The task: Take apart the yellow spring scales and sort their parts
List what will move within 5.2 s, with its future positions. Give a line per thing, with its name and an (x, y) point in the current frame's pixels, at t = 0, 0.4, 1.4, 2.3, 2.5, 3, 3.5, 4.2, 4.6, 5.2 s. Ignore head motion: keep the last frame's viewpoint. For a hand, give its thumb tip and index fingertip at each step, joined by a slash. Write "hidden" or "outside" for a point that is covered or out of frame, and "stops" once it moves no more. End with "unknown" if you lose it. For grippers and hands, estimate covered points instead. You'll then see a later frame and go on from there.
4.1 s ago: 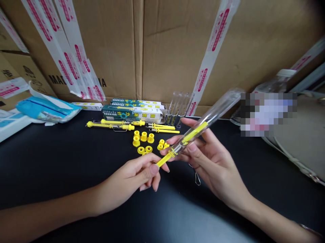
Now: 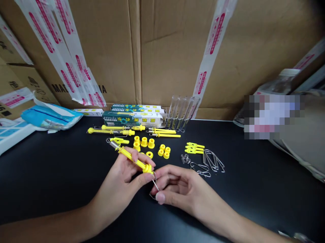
yellow rod with metal spring: (130, 157) (134, 156) (132, 155) (135, 159) (134, 156) (140, 163) (134, 157) (135, 162) (138, 166) (138, 162)
flat yellow spring anchor: (120, 141) (122, 140) (102, 147) (108, 160) (114, 143) (119, 151) (112, 146) (110, 162) (113, 166) (113, 160)
metal wire hook: (155, 188) (148, 183) (158, 172) (159, 183) (159, 178) (162, 181) (156, 189) (156, 184) (156, 188) (156, 188)
yellow ring end cap: (148, 169) (148, 167) (145, 166) (154, 169) (148, 164) (154, 176) (145, 168) (153, 168) (155, 177) (153, 174)
left hand: (153, 170)/(137, 162) (154, 171)/(139, 161) (151, 167)/(137, 160) (167, 201)/(149, 167) (151, 162)/(142, 160) (159, 178)/(146, 170) (154, 175)/(139, 160) (164, 199)/(146, 172) (161, 197)/(150, 178) (164, 203)/(145, 173)
right hand: (152, 201)/(152, 182) (148, 203)/(154, 180) (161, 173)/(158, 173) (151, 193)/(160, 179) (156, 179)/(157, 173) (166, 168)/(163, 162) (155, 187)/(155, 195) (156, 179)/(158, 181) (161, 169)/(163, 191) (161, 168)/(165, 188)

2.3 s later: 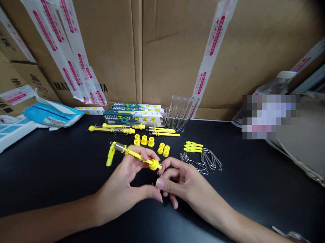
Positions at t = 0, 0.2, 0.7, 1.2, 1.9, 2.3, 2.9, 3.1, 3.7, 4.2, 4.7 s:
yellow rod with metal spring: (136, 155) (135, 152) (141, 159) (134, 153) (135, 158) (139, 163) (139, 158) (137, 159) (140, 160) (141, 158) (146, 155)
flat yellow spring anchor: (110, 155) (116, 140) (120, 148) (114, 142) (111, 157) (114, 162) (115, 156) (115, 154) (120, 150) (123, 147) (122, 151)
metal wire hook: (159, 178) (159, 174) (162, 176) (155, 184) (156, 180) (156, 183) (156, 183) (155, 182) (155, 183) (156, 182) (163, 174)
yellow ring end cap: (154, 165) (148, 160) (154, 172) (145, 165) (153, 165) (154, 173) (153, 170) (152, 170) (153, 172) (153, 168) (161, 162)
left hand: (167, 195)/(149, 163) (151, 159)/(142, 157) (158, 174)/(146, 166) (154, 171)/(140, 157) (163, 193)/(146, 168) (161, 191)/(150, 174) (163, 197)/(145, 168) (161, 194)/(143, 168) (158, 191)/(144, 164) (161, 190)/(147, 165) (155, 166)/(152, 172)
right hand: (151, 187)/(159, 175) (156, 174)/(156, 170) (165, 165)/(163, 159) (154, 183)/(154, 190) (156, 175)/(158, 177) (161, 165)/(162, 186) (161, 164)/(164, 183) (161, 163)/(163, 183) (160, 165)/(164, 183) (159, 165)/(164, 182) (171, 158)/(171, 172)

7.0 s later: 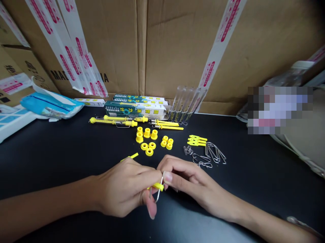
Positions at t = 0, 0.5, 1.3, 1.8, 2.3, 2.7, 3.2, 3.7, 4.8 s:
yellow rod with metal spring: (152, 185) (152, 180) (143, 173) (145, 173) (146, 172) (149, 175) (147, 173) (146, 170) (153, 170)
flat yellow spring anchor: (131, 157) (130, 157) (126, 151) (129, 149) (125, 152) (122, 155) (132, 148) (123, 158) (119, 159)
metal wire hook: (158, 193) (155, 188) (146, 182) (147, 180) (149, 181) (149, 183) (153, 182) (166, 166) (189, 131)
yellow ring end cap: hidden hidden hidden (142, 174) (143, 169) (144, 169) (146, 170) (148, 170) hidden
left hand: (160, 193)/(146, 201) (160, 190)/(148, 196) (144, 143)/(147, 190) (149, 149)/(153, 184) (147, 141)/(151, 175) (148, 144)/(145, 175) (153, 150)/(146, 180) (160, 168)/(156, 175) (163, 167)/(162, 174)
right hand: (162, 173)/(166, 191) (162, 175)/(166, 188) (151, 165)/(158, 187) (153, 167)/(156, 187) (154, 167)/(161, 187) (155, 172)/(162, 185) (157, 172)/(164, 184) (168, 158)/(168, 164) (199, 143)/(192, 146)

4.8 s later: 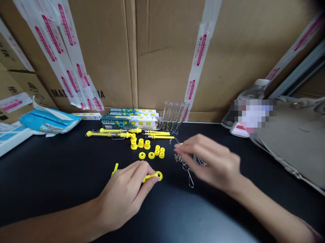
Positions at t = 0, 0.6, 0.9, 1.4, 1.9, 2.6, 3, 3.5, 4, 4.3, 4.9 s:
yellow rod with metal spring: (146, 178) (149, 183) (150, 184) (150, 185) (150, 186) (156, 193) (131, 157) (130, 145) (128, 144) (127, 144) (123, 141)
metal wire hook: (174, 142) (190, 165) (189, 165) hidden hidden hidden hidden hidden hidden hidden hidden
tall yellow flanged cap: (147, 144) (147, 144) (147, 144) (147, 144) (147, 144) (147, 144) (147, 144) (146, 145) (143, 146) (141, 147) (138, 147)
left hand: (154, 175)/(153, 182) (155, 181)/(154, 188) (156, 183)/(154, 190) (155, 184)/(154, 191) (155, 184)/(155, 190) (160, 189)/(158, 190) (133, 151)/(137, 145) (131, 144)/(138, 132) (132, 144)/(139, 136) (132, 148)/(138, 138) (131, 143)/(131, 140)
right hand: (183, 152)/(177, 154) (187, 167)/(191, 166) (190, 174)/(189, 163) (193, 188)/(188, 177) (190, 173)/(192, 176) (172, 157)/(169, 155) (164, 156)/(159, 146) (145, 145)/(140, 138) (141, 150)/(138, 141) (143, 151)/(137, 142) (156, 145)/(154, 143)

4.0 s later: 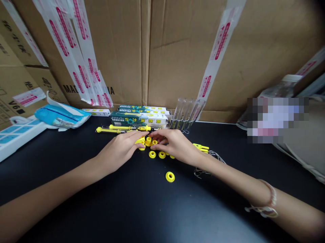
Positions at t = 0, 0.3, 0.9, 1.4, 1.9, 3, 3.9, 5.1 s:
yellow rod with metal spring: (139, 141) (137, 141) (133, 138) (152, 169) (143, 151) (153, 176) (142, 144) (155, 160)
flat yellow spring anchor: hidden (123, 165) hidden hidden (94, 166) (119, 173) hidden (180, 154)
yellow ring end cap: (170, 177) (170, 177) (170, 177) (163, 163) (159, 160) hidden (158, 160) (158, 160)
left hand: (142, 142)/(149, 134) (143, 146)/(148, 136) (142, 140)/(142, 138) (139, 160)/(149, 160) (144, 150)/(143, 144) (165, 183)/(184, 168) (141, 146)/(153, 137) (157, 161)/(158, 141)
right hand: (151, 148)/(149, 139) (153, 150)/(148, 140) (169, 144)/(166, 142) (166, 167)/(164, 155) (160, 164)/(157, 159) (162, 180)/(159, 177) (163, 174)/(156, 172) (180, 159)/(173, 152)

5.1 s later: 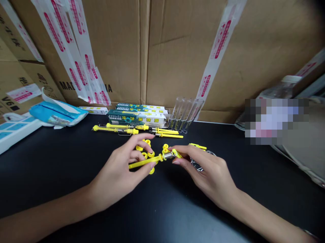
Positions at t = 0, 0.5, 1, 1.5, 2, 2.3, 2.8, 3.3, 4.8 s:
yellow rod with metal spring: (151, 160) (151, 166) (153, 169) (153, 172) (154, 177) (155, 178) (156, 179) (156, 184) (153, 181)
flat yellow spring anchor: (177, 154) (172, 163) (169, 167) (166, 171) (165, 178) (161, 181) (166, 182) (169, 188) (164, 189)
left hand: (153, 161)/(155, 140) (158, 167)/(163, 165) (160, 170)/(160, 172) (159, 171)/(157, 176) (153, 171)/(152, 186) (149, 170)/(153, 187) (160, 178)/(157, 189) (158, 186)/(163, 190) (163, 195)/(159, 194)
right hand: (176, 159)/(170, 152) (171, 171)/(165, 163) (171, 173)/(163, 166) (169, 176)/(164, 175) (170, 182)/(164, 188) (171, 181)/(167, 196) (165, 174)/(172, 198) (167, 180)/(176, 204) (161, 193)/(158, 192)

